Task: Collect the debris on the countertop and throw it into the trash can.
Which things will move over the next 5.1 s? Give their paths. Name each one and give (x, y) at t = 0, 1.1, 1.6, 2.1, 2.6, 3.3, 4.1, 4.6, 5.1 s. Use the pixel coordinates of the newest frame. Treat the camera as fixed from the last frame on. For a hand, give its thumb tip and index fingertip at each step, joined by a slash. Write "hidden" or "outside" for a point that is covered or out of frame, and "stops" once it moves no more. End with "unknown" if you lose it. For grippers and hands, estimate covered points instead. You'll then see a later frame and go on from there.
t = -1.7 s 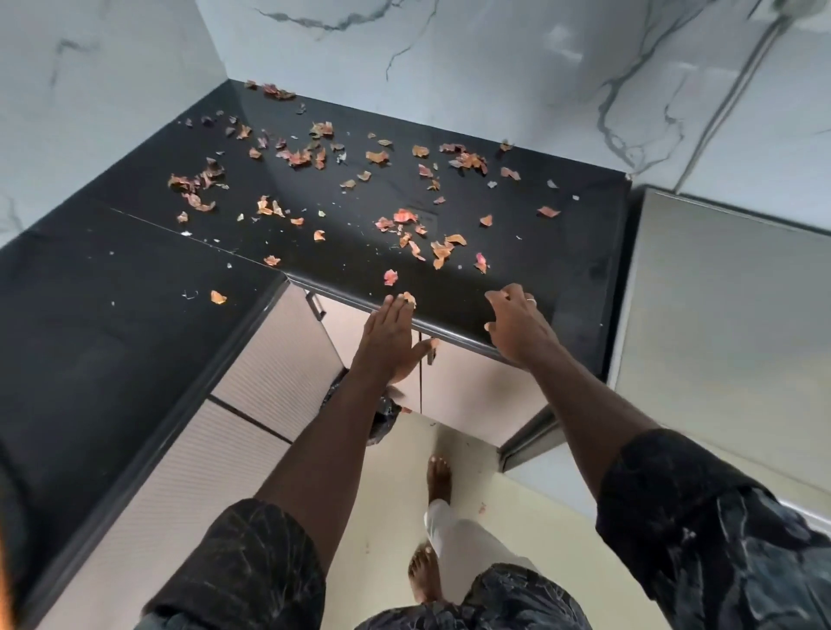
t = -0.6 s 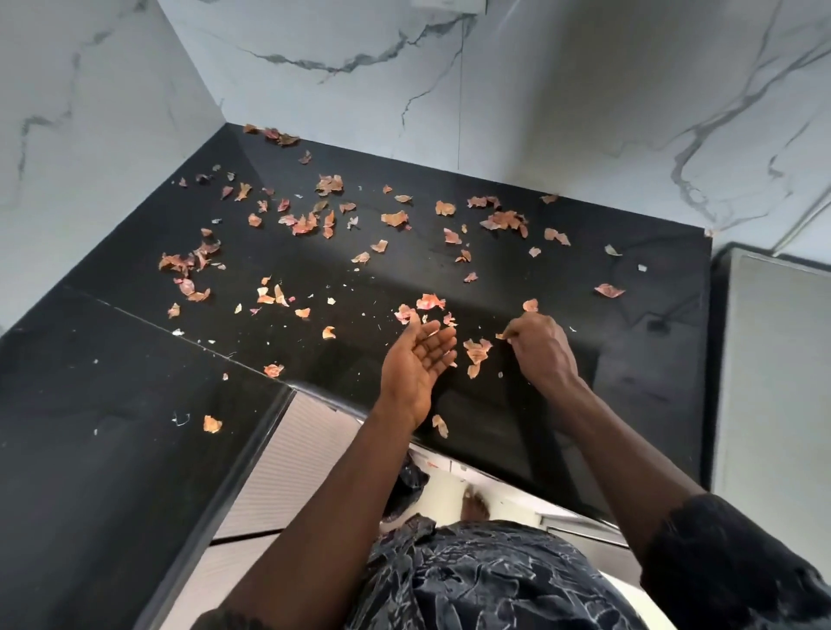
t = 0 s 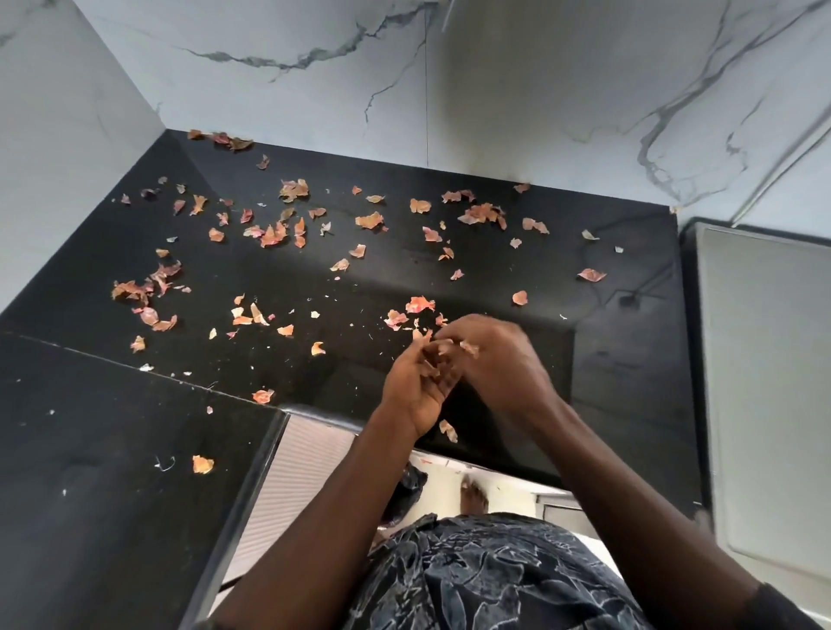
bunch of onion peels: (436, 366) (418, 355) (380, 356) (372, 367) (395, 383) (373, 376) (393, 381) (400, 390) (395, 390)
left hand: (423, 343)/(449, 353) (415, 324)/(439, 329) (373, 330)/(389, 341) (364, 341)/(380, 351) (388, 352)/(413, 354) (366, 345)/(386, 352) (386, 348)/(408, 358) (400, 356)/(414, 370) (395, 361)/(409, 372)
right hand: (450, 342)/(438, 340) (421, 337)/(408, 332) (441, 370)/(430, 365) (414, 405)/(408, 400) (391, 367)/(379, 359) (436, 368)/(431, 360) (421, 354)/(408, 353) (451, 343)/(437, 332) (495, 382)/(485, 383)

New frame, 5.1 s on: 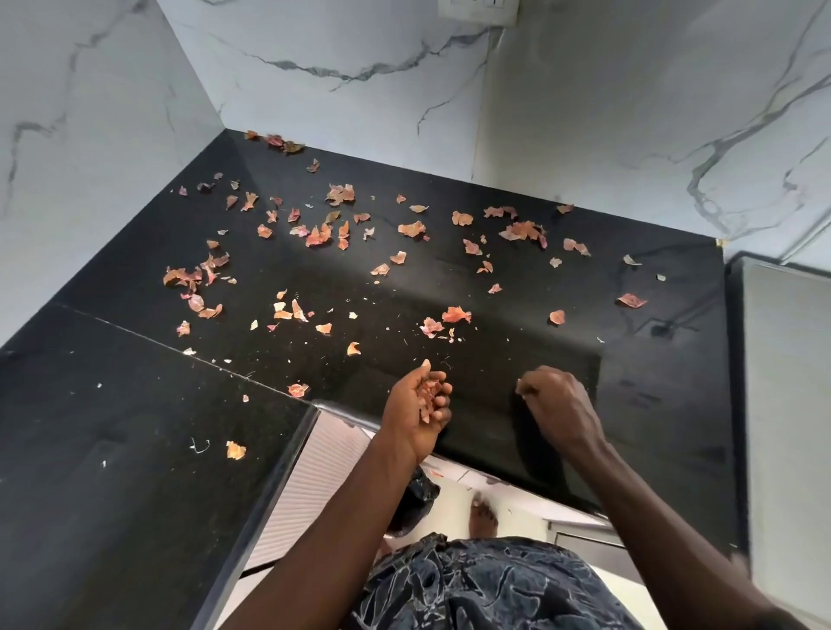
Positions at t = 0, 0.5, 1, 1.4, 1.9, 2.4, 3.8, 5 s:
bunch of onion peels: (427, 396) (491, 399) (489, 393) (474, 396) (479, 405) (478, 405) (401, 408) (377, 379)
left hand: (432, 368)/(446, 380) (495, 368)/(507, 385) (491, 362)/(504, 377) (472, 367)/(489, 378) (470, 374)/(498, 386) (469, 371)/(503, 382) (393, 380)/(415, 385) (374, 351)/(395, 362)
right hand: (529, 399)/(519, 399) (524, 362)/(523, 364) (563, 394)/(569, 384) (519, 395)/(509, 392) (505, 391)/(492, 393) (559, 325)/(553, 308) (459, 361)/(453, 370) (461, 338)/(453, 335)

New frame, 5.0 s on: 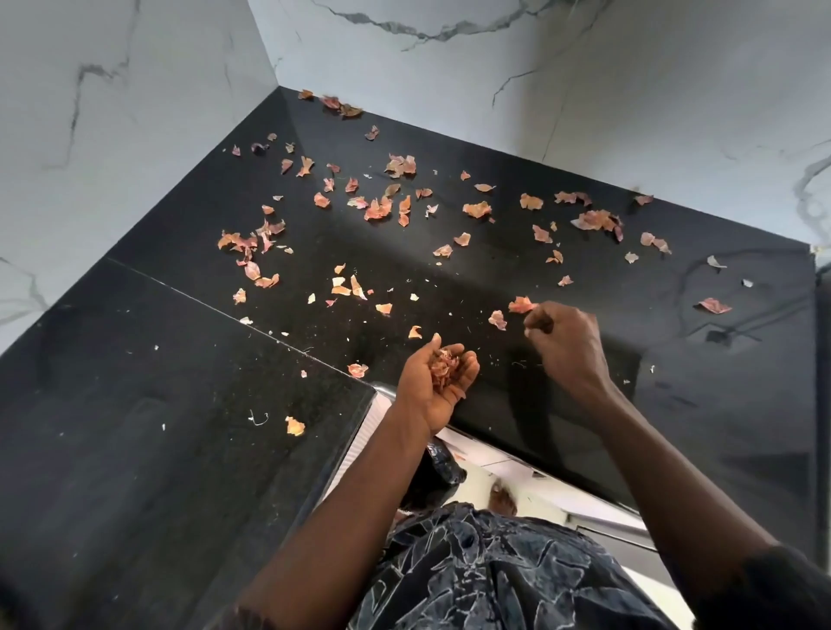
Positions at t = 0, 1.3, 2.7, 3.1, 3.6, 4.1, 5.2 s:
bunch of onion peels: (445, 368) (450, 364) (393, 386) (387, 380) (412, 379) (405, 392) hidden
left hand: (444, 339)/(466, 353) (452, 336)/(475, 347) (391, 359)/(411, 361) (384, 352)/(403, 355) (407, 348)/(428, 353) (397, 362)/(419, 366) (348, 378)/(377, 363)
right hand: (535, 332)/(528, 329) (496, 309)/(483, 307) (420, 341)/(405, 325) (514, 330)/(501, 329) (507, 350)/(499, 352) (507, 321)/(494, 317) (343, 382)/(338, 392)

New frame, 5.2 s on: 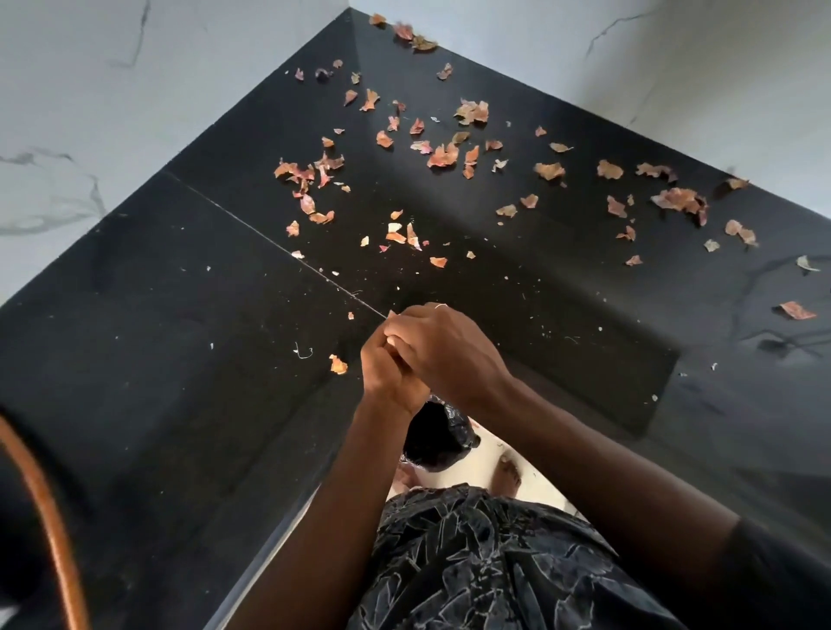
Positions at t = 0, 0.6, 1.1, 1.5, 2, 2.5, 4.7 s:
bunch of onion peels: hidden (301, 348) (255, 371) (251, 388) (227, 394) (261, 347) (280, 334)
yellow-orange onion peel: (338, 365) (338, 365) (338, 365) (329, 373) (325, 351) hidden hidden
left hand: (396, 326)/(426, 316) (291, 319)/(306, 317) (242, 344)/(258, 338) (235, 364)/(249, 356) (210, 366)/(224, 359) (247, 321)/(265, 318) (271, 310)/(293, 302)
right hand: (399, 328)/(390, 337) (399, 316)/(387, 313) (349, 321)/(339, 321) (331, 367)/(331, 350) (324, 345)/(324, 331) (306, 304)/(298, 305) (309, 269)/(295, 257)

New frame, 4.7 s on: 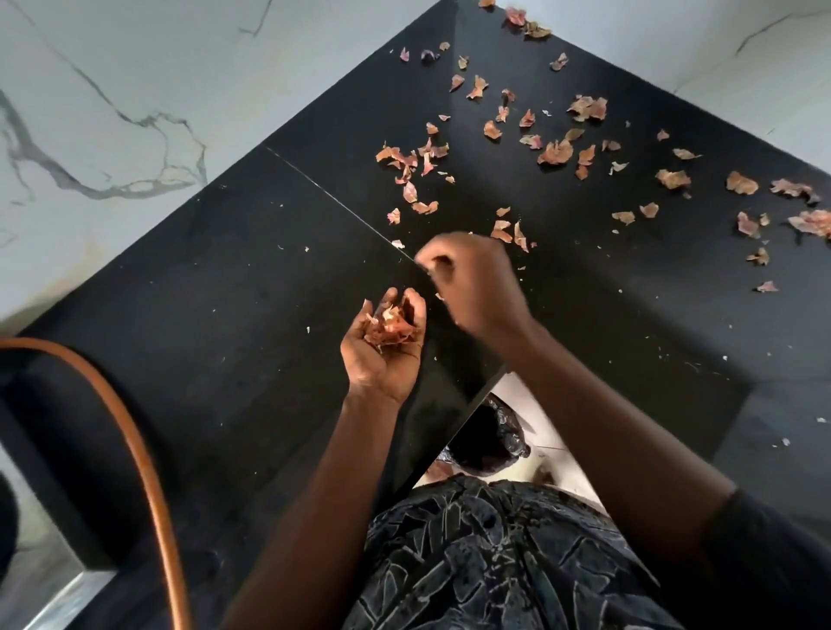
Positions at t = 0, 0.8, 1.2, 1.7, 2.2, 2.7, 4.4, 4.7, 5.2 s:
bunch of onion peels: (390, 327) (369, 344) (366, 348) (408, 330) (404, 320) (411, 329) (382, 342) (354, 351) (350, 363)
left hand: (383, 301)/(406, 295) (357, 317)/(380, 313) (354, 322)/(378, 316) (394, 308)/(414, 297) (397, 297)/(419, 289) (402, 300)/(425, 296) (372, 313)/(392, 308) (344, 327)/(367, 312) (340, 338)/(363, 324)
right hand: (437, 263)/(422, 249) (472, 293)/(455, 290) (454, 315)/(445, 320) (403, 296)/(388, 295) (471, 240)/(465, 219) (506, 275)/(494, 276) (384, 269)/(375, 260) (403, 276)/(385, 253) (405, 241)/(386, 208)

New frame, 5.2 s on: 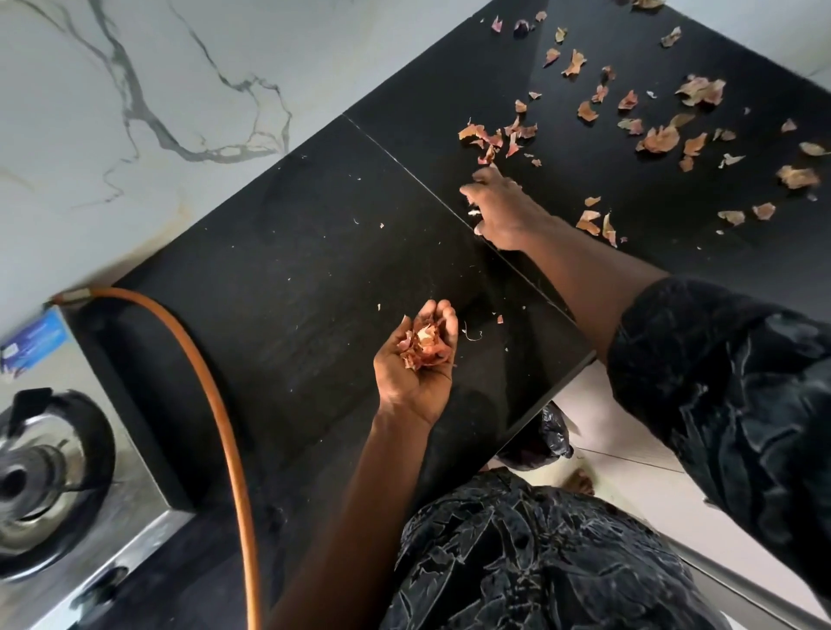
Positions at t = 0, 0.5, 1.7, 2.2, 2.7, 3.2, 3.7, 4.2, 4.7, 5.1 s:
bunch of onion peels: (425, 346) (419, 344) (463, 335) (480, 324) (488, 329) (531, 321) (525, 322) (510, 329) (509, 326) (549, 323)
left hand: (416, 320)/(442, 308) (409, 319)/(432, 303) (452, 308)/(475, 301) (475, 299)/(504, 291) (485, 302)/(514, 298) (525, 294)/(559, 293) (524, 297)/(555, 293) (507, 302)/(537, 298) (504, 305)/(537, 301) (543, 304)/(567, 302)
right hand: (484, 225)/(468, 190) (502, 325)/(489, 299) (473, 298)/(460, 296) (567, 231)/(557, 216) (640, 257)/(625, 268) (579, 268)/(566, 267) (600, 227)/(588, 211) (612, 210)/(601, 213) (629, 253)/(615, 270) (586, 292)/(573, 292)

